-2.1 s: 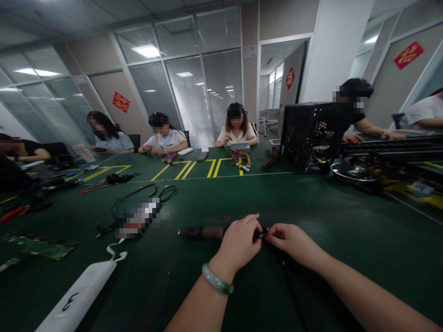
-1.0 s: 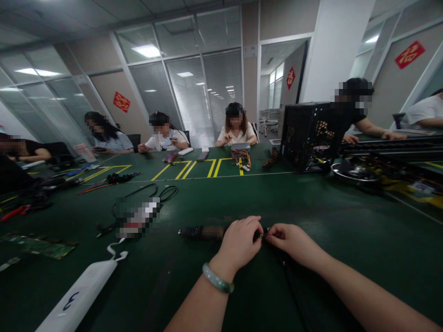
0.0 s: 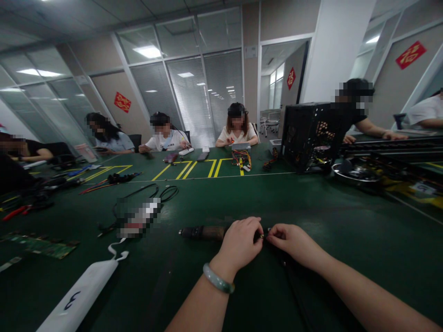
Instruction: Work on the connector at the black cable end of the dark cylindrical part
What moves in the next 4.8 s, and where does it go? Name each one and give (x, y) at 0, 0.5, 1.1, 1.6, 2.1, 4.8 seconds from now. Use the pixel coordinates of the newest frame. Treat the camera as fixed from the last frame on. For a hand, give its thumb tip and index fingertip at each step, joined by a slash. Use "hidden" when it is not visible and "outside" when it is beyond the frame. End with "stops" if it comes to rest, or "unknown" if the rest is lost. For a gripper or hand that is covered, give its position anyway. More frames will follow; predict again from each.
dark cylindrical tool with black cable: (224, 232) (224, 233) (224, 233) (224, 232) (222, 234) outside
left hand: (261, 239)/(263, 235) (260, 238)/(262, 234) (262, 239)/(263, 234) (260, 238)/(263, 236) (258, 238)/(263, 234) (276, 252)/(275, 232)
right hand: (268, 237)/(268, 242) (268, 237)/(269, 241) (268, 237)/(268, 242) (266, 237)/(266, 241) (265, 236)/(265, 240) outside

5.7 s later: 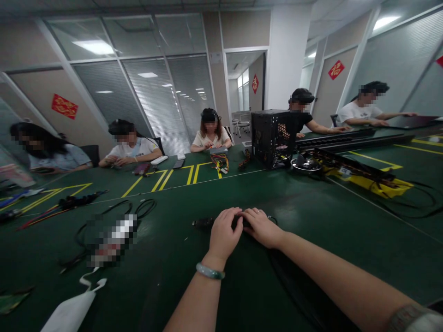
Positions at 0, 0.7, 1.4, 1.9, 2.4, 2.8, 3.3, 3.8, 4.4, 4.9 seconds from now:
dark cylindrical tool with black cable: (227, 221) (227, 222) (215, 229) (215, 229) (216, 229) (215, 229) (208, 233) stops
left hand: (240, 218)/(243, 210) (248, 226)/(243, 211) (235, 235)/(233, 222) (244, 230)/(247, 224) (245, 231)/(248, 225) (247, 230)/(248, 227) (241, 230)/(241, 229) stops
right hand: (245, 228)/(237, 215) (257, 232)/(263, 233) (246, 223)/(246, 226) (255, 228)/(255, 230) (253, 227)/(253, 230) (252, 228)/(252, 230) (245, 230)/(243, 231) stops

